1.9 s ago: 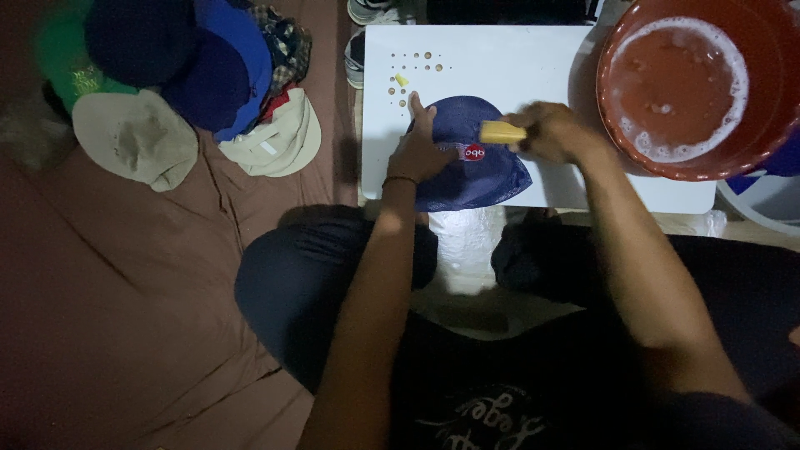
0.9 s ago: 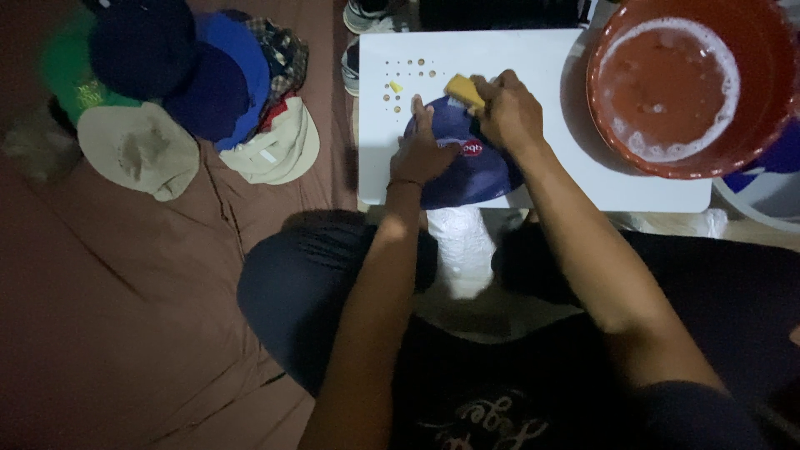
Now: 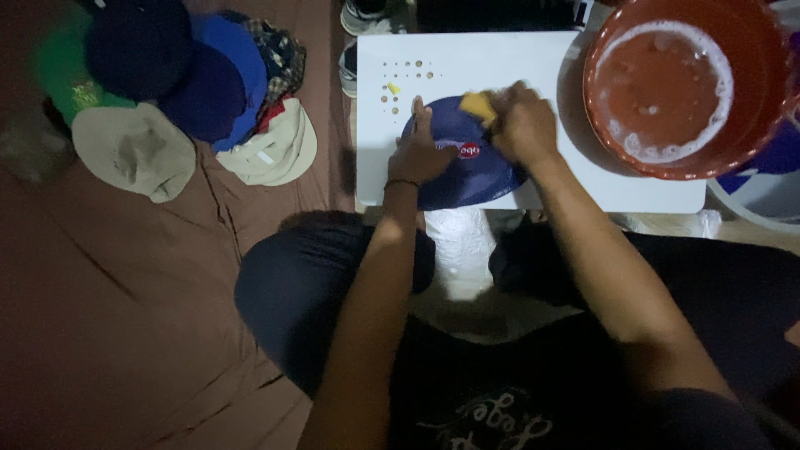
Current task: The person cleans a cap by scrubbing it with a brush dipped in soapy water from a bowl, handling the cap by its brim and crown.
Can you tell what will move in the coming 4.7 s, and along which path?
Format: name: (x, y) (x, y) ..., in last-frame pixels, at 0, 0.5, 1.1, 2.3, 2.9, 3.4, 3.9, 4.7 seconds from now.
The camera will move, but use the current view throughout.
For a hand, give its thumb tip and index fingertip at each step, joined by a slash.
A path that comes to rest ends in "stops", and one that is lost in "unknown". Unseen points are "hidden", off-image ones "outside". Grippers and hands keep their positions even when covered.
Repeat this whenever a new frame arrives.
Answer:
navy cap with red logo: (462, 153) (463, 151) (471, 157) (444, 109) (460, 113) (459, 116) (444, 119) (449, 112)
yellow scrub brush: (481, 108) (476, 94) (528, 106) (496, 117) (503, 133) (490, 160) (496, 123) (502, 115)
left hand: (458, 148)/(419, 97) (449, 133)/(427, 101) (457, 155)/(418, 131) (461, 157)/(405, 92) (468, 135)/(419, 88) (446, 116)/(413, 97) (489, 87)/(455, 47) (482, 161)/(475, 135)
right hand: (492, 121)/(486, 89) (482, 111)/(485, 77) (529, 123)/(543, 113) (501, 141)/(498, 113) (508, 156)/(501, 128) (499, 179)/(495, 154) (497, 150)/(511, 122) (501, 140)/(513, 120)

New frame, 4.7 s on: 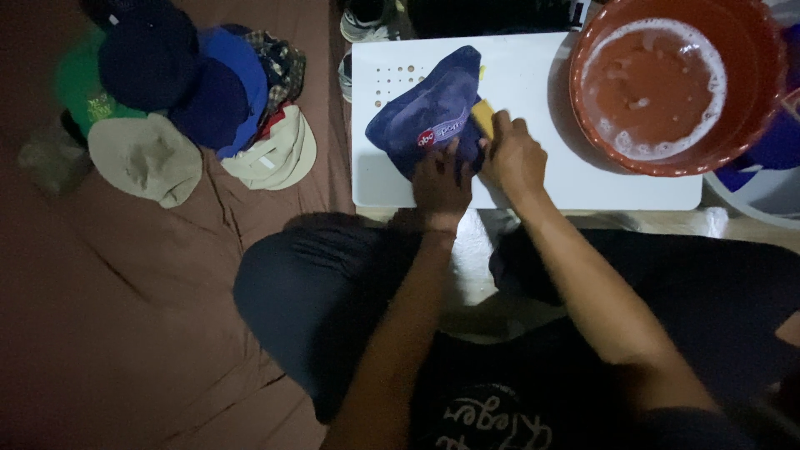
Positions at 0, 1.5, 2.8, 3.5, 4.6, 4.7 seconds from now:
navy cap with red logo: (432, 119) (445, 129) (445, 117) (441, 121) (451, 108) (449, 108)
yellow scrub brush: (484, 120) (468, 146) (652, 48) (710, 54) (457, 130) (429, 157)
left hand: (467, 165)/(459, 140) (449, 114)/(431, 126) (424, 90)/(395, 84) (413, 106)/(397, 112) (411, 133)/(418, 136) (412, 142)/(414, 133)
right hand: (484, 144)/(495, 125) (473, 170)/(482, 145) (640, 65)/(665, 53) (709, 64)/(727, 36) (449, 149)/(459, 129) (447, 164)/(452, 142)

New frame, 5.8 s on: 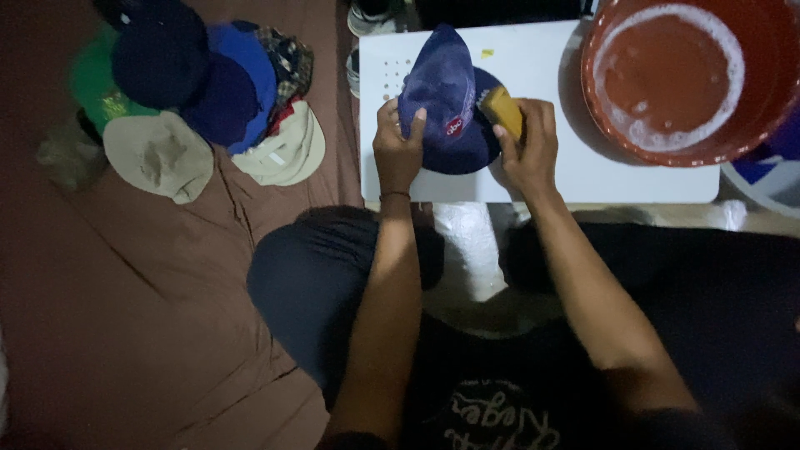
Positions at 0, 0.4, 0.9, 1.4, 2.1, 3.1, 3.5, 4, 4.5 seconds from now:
navy cap with red logo: (450, 104) (458, 97) (458, 97) (460, 99) (461, 119) (459, 132) (449, 131) (455, 123) (455, 125)
yellow scrub brush: (502, 112) (450, 152) (451, 147) (461, 141) (494, 119) (495, 98) (468, 122) (466, 123) (710, 30)
left hand: (419, 106)/(404, 106) (421, 114)/(417, 127) (426, 117)/(427, 115) (427, 123)/(429, 116) (429, 121)/(434, 111) (456, 98)/(441, 98) (442, 94)/(439, 99) (442, 89)/(443, 90) (438, 87)/(441, 78)
right hand: (494, 126)/(508, 105) (458, 158)/(468, 147) (462, 150)/(472, 139) (465, 151)/(479, 133) (474, 134)/(493, 114) (487, 115)/(496, 85) (473, 133)/(478, 112) (467, 131)/(474, 137) (698, 48)/(710, 24)

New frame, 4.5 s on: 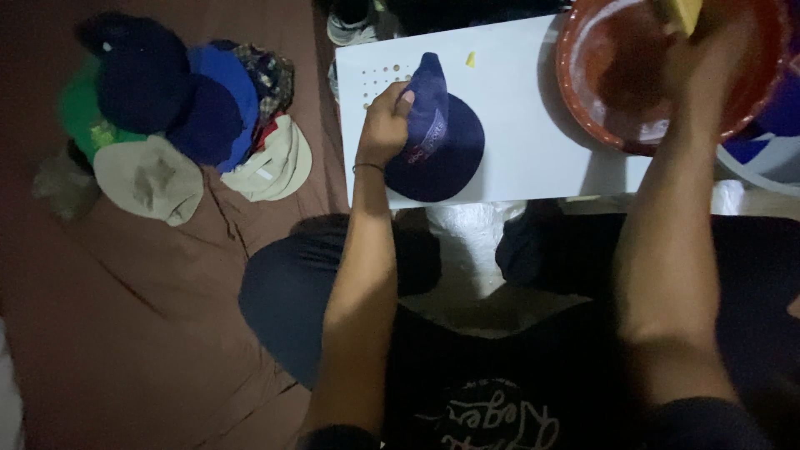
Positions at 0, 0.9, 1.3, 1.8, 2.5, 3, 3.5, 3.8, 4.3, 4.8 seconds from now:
yellow scrub brush: (680, 15) (761, 39) (709, 17) (454, 123) (440, 132) (458, 109) (473, 113) (458, 136) (456, 133) (449, 172)
left hand: (411, 95)/(414, 86) (414, 90)/(407, 120) (425, 102)/(415, 102) (417, 99)/(412, 95) (406, 96)/(422, 104) (404, 96)/(423, 100) (402, 92)/(418, 94) (394, 97)/(410, 103) (385, 106)/(400, 109) (389, 103)/(399, 97)
right hand: (670, 34)/(680, 10) outside (682, 26)/(701, 12) (449, 133)/(456, 115) (440, 135)/(453, 119) (450, 120)/(463, 99) (458, 123)/(474, 120) (453, 142)/(463, 152) (447, 137)/(461, 137) (450, 173)/(455, 186)

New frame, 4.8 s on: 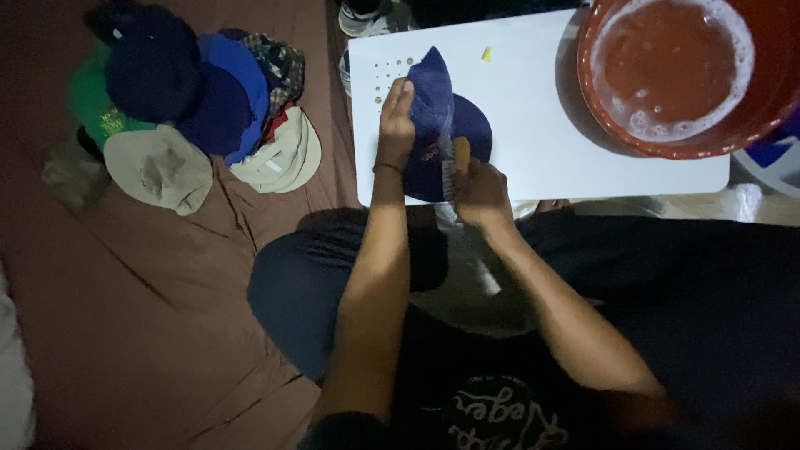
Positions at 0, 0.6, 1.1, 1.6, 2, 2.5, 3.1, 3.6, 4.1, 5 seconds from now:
navy cap with red logo: (441, 127) (431, 121) (431, 117) (437, 109) (441, 106) (441, 112) (439, 121) (436, 120) (433, 120) (444, 126)
yellow scrub brush: (459, 162) (441, 120) (436, 123) (426, 164) (463, 110) (456, 113) (438, 86) (453, 71) (466, 83) (446, 80)
left hand: (399, 90)/(410, 84) (416, 92)/(401, 114) (403, 70)/(394, 108) (405, 71)/(411, 92) (410, 85)/(427, 93) (410, 73)/(427, 81) (431, 105)/(430, 83) (428, 108)/(432, 80) (424, 113)/(428, 75) (431, 124)/(443, 90)
right hand: (460, 163)/(464, 176) (446, 135)/(454, 109) (437, 152)/(447, 133) (450, 174)/(452, 151) (453, 140)/(469, 111) (450, 125)/(463, 103) (445, 101)/(445, 64) (450, 96)/(450, 64) (457, 101)/(459, 70) (456, 98)/(453, 62)

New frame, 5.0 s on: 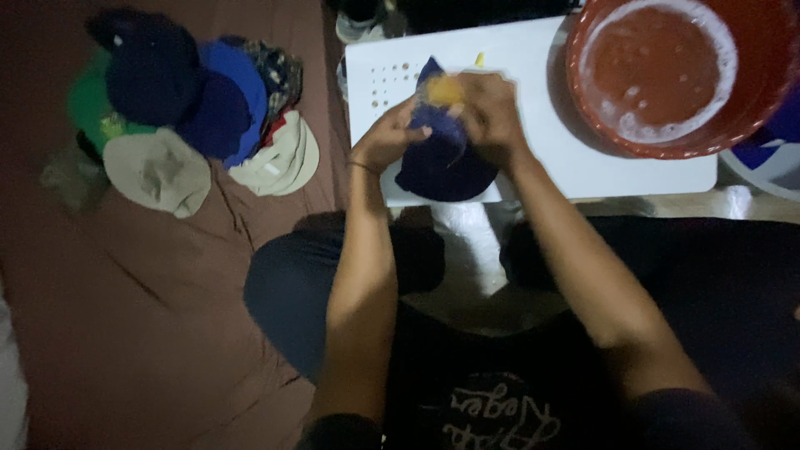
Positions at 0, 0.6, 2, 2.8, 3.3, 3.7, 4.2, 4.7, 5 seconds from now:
navy cap with red logo: (444, 135) (440, 131) (445, 104) (442, 105) (448, 108) (450, 108) (452, 104) (448, 89) (444, 98)
yellow scrub brush: (446, 91) (497, 75) (410, 164) (696, 13) (671, 27) (720, 6) (507, 53) (427, 130) (405, 181)
left hand: (431, 133)/(443, 101) (424, 113)/(411, 70) (403, 95)/(402, 101) (413, 104)/(409, 93) (400, 90)/(397, 86) (400, 109)/(404, 105) (416, 105)/(409, 115) (403, 107)/(406, 116) (403, 108)/(406, 117)
right hand: (455, 108)/(452, 74) (495, 85)/(501, 49) (419, 179)/(424, 146) (702, 32)/outside (679, 43)/(693, 14) (745, 23)/outside (504, 64)/(521, 34) (425, 152)/(435, 138) (421, 181)/(422, 174)

